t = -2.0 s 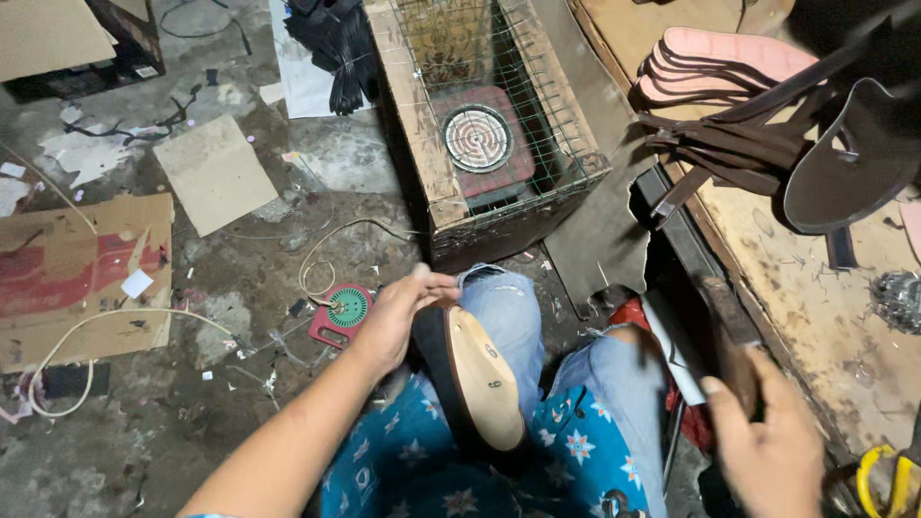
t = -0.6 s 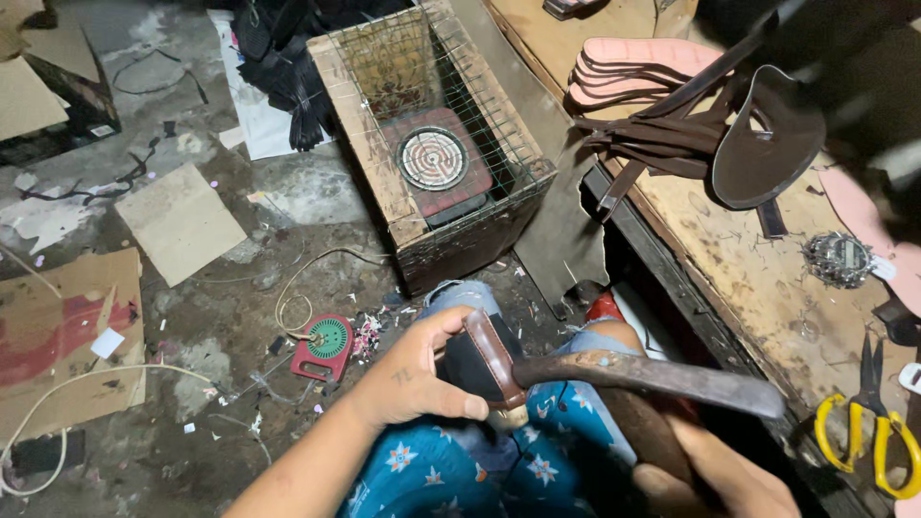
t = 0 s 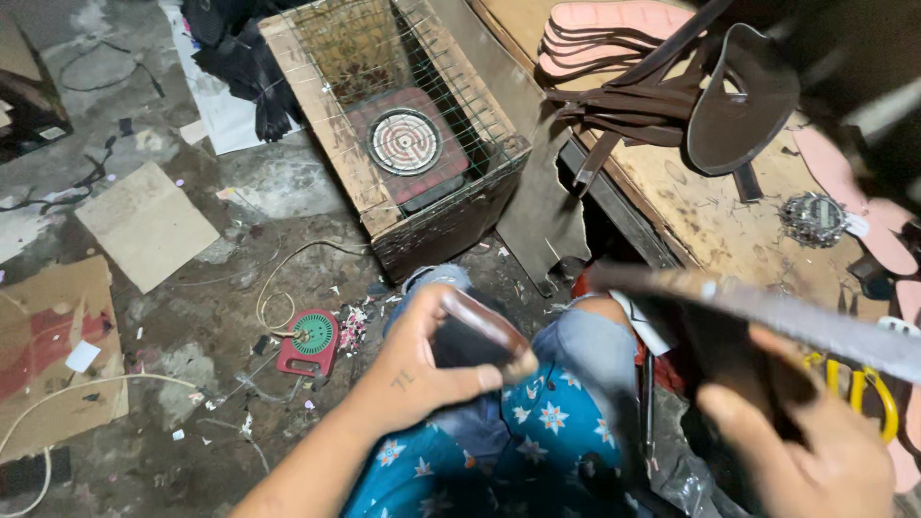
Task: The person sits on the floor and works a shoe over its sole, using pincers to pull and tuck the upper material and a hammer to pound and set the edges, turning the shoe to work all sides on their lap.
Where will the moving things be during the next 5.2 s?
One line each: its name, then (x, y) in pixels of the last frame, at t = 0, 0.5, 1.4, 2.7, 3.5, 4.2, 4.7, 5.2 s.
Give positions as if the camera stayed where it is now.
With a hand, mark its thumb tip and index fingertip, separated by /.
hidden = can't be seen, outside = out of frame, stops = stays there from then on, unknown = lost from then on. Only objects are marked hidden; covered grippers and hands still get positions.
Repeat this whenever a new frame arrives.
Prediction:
black shoe on a wooden last: (475, 338) (441, 268) (450, 367) (455, 376) (473, 355) (476, 350) (491, 373) (497, 372)
wooden-handled hammer: (741, 353) (739, 266) (748, 286) stops
metal pincers with grey handles: (596, 478) (596, 478) (613, 478) (513, 372) (492, 440) (503, 420) (531, 407) (530, 418)
left hand: (491, 380)/(474, 302) (468, 304)/(429, 244) (406, 275)/(423, 298) (431, 283)/(438, 294) (475, 303)/(481, 319) (479, 300)/(482, 316) (507, 303)/(499, 320) (512, 312)/(503, 324)
right hand: (706, 396)/(735, 325) (710, 306)/(740, 260) (596, 486)/(618, 451) (515, 398)/(530, 330) (499, 424)/(431, 432) (499, 418)/(465, 407) (550, 405)/(489, 406) (524, 407)/(490, 409)

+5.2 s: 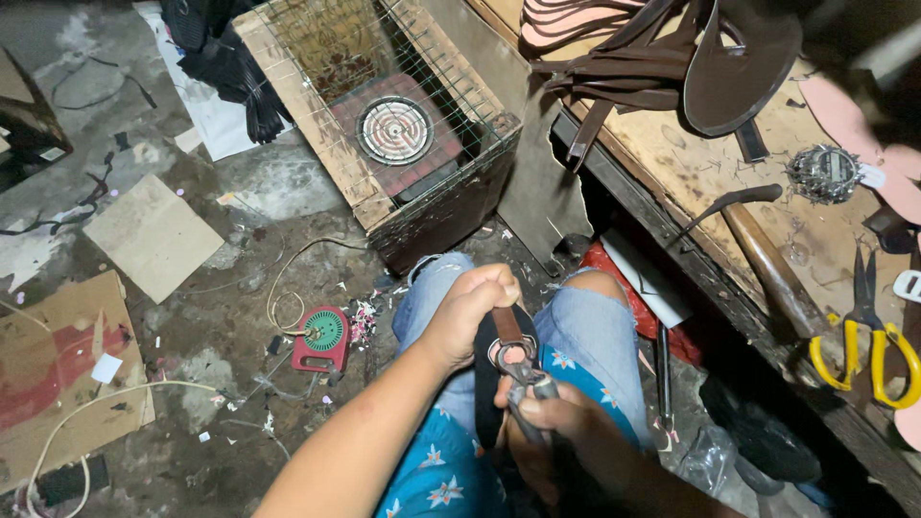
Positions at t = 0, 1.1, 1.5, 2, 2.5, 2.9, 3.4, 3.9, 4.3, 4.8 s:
black shoe on a wooden last: (499, 353) (537, 347) (361, 235) (310, 189) (368, 115) (372, 111) (372, 119) (370, 114) (372, 114) (299, 248)
metal pincers with grey handles: (530, 396) (772, 188) (623, 287) (633, 277) (630, 265) (630, 261) (632, 266) (630, 262) (632, 266) (616, 268)
left hand: (511, 291)/(502, 304) (525, 375)/(543, 327) (371, 268)/(370, 235) (336, 226)/(286, 185) (353, 133)/(331, 132) (377, 152)/(349, 119) (376, 161)/(346, 141) (370, 155)/(341, 127) (357, 134)/(337, 132) (296, 260)/(304, 250)
right hand: (527, 385)/(495, 390) (751, 204)/(778, 176) (616, 305)/(632, 276) (623, 287)/(634, 266) (611, 266)/(627, 250) (610, 260)/(625, 242) (608, 267)/(625, 253) (609, 259)/(629, 246) (611, 264)/(629, 248) (599, 280)/(617, 263)

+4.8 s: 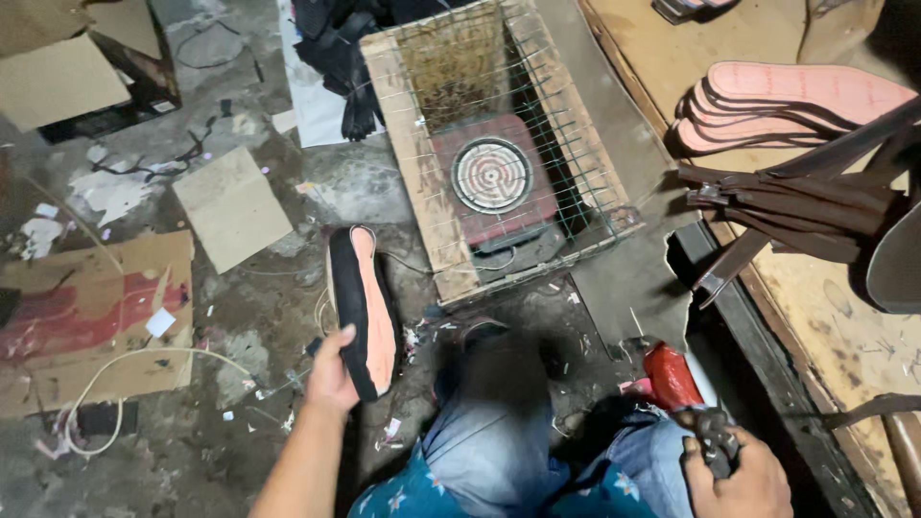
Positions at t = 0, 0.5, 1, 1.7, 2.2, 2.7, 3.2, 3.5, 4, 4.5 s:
black shoe on a wooden last: (361, 309) (461, 396) outside outside outside outside outside outside outside outside
metal pincers with grey handles: (714, 439) (539, 429) (582, 508) outside outside outside outside outside outside outside
left hand: (355, 327)/(366, 308) (382, 420)/(466, 369) (519, 455)/(538, 432) (661, 465)/(617, 451) (656, 493)/(612, 489) outside outside outside outside outside
right hand: (688, 446)/(715, 431) (493, 463)/(518, 409) outside/(568, 481) outside outside outside outside outside outside outside

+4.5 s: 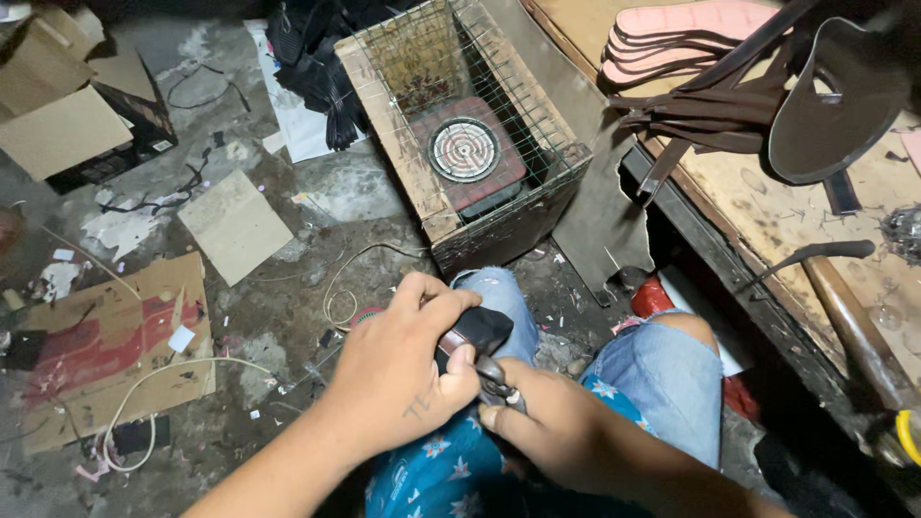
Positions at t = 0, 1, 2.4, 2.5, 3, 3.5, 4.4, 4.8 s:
black shoe on a wooden last: (472, 334) (496, 337) (469, 345) (467, 346) (460, 348) (448, 330) (439, 340) (435, 338)
metal pincers with grey handles: (498, 388) (529, 367) (488, 385) (488, 383) (480, 391) (447, 404) (487, 400) (501, 412)
left hand: (463, 360)/(470, 305) (489, 367)/(497, 309) (463, 368)/(462, 330) (457, 367)/(457, 332) (447, 375)/(446, 332) (416, 323)/(414, 298) (401, 333)/(394, 308) (393, 336)/(374, 304)
right hand: (491, 418)/(488, 414) (537, 399)/(545, 379) (492, 390)/(506, 374) (478, 410)/(492, 382) (471, 422)/(479, 413) (442, 400)/(417, 402) (486, 426)/(481, 402) (506, 440)/(507, 426)

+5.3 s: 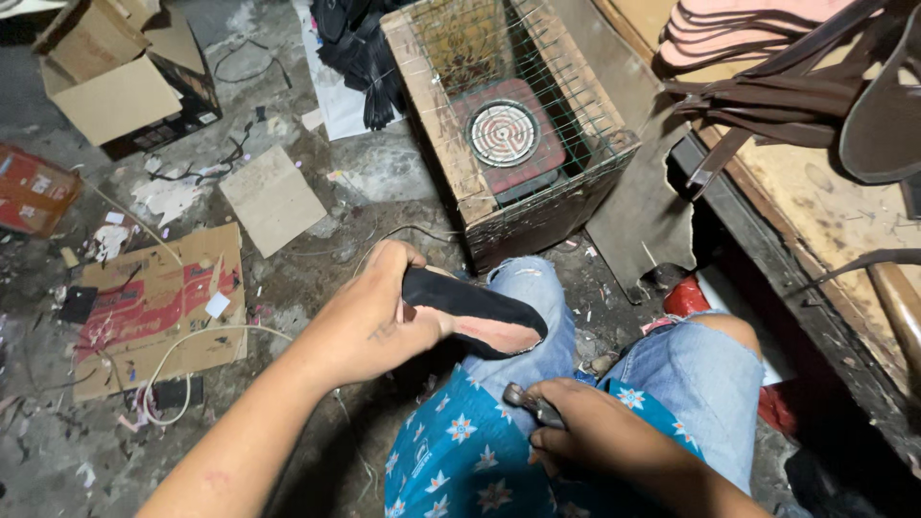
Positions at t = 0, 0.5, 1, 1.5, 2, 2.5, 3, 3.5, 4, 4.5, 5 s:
black shoe on a wooden last: (473, 312) (651, 286) (691, 358) (725, 355) (732, 356) (720, 357) (720, 363) (723, 367) (698, 376) (667, 375) (614, 365)
metal pincers with grey handles: (532, 406) (815, 386) (861, 417) (914, 408) (889, 400) (892, 405) (866, 405) (894, 410) (875, 436) (824, 432) (725, 400)
left hand: (441, 327)/(420, 265) (637, 319)/(691, 222) (682, 388)/(748, 335) (727, 377)/(753, 332) (736, 374)/(758, 339) (735, 383)/(751, 357) (729, 387)/(751, 364) (737, 395)/(758, 373) (696, 399)/(728, 365) (671, 401)/(698, 370) (623, 376)/(627, 336)
right hand: (533, 437)/(519, 397) (688, 392)/(704, 352) (747, 427)/(749, 393) (754, 420)/(755, 401) (733, 421)/(743, 405) (730, 427)/(735, 404) (721, 438)/(732, 417) (736, 430)/(749, 424) (710, 455)/(710, 403) (691, 454)/(710, 440) (645, 437)/(635, 402)

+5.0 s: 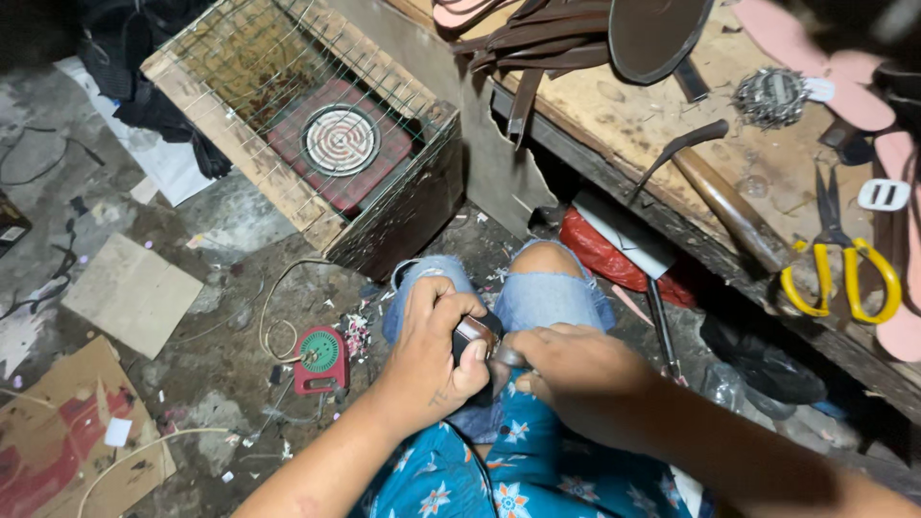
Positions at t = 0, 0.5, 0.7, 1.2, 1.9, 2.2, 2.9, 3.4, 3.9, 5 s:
black shoe on a wooden last: (473, 338) (466, 365) (473, 355) (466, 359) (461, 372) (457, 363) (475, 353) (501, 287) (481, 315) (471, 318)
wooden-handled hammer: (719, 199) (719, 199) (719, 199) (719, 199) (719, 199) (719, 199) (719, 199) (716, 195) (711, 274) (759, 345)
metal pincers with grey handles: (509, 358) (505, 364) (509, 364) (492, 385) (479, 376) (474, 373) (720, 196) (827, 221) stops
left hand: (484, 346)/(476, 306) (465, 354)/(472, 317) (477, 353)/(486, 314) (460, 348)/(469, 318) (461, 377)/(471, 340) (458, 364)/(465, 335) (461, 335)/(444, 303) (519, 303)/(503, 214) (530, 359)/(514, 276) (521, 352)/(516, 286)
right hand: (531, 389)/(513, 360) (530, 400)/(527, 386) (504, 398)/(479, 380) (507, 410)/(502, 388) (524, 407)/(514, 384) (516, 400)/(513, 389) (707, 219)/(743, 195) (751, 216)/(778, 197) (695, 318)/(698, 297) (642, 366)/(662, 353)

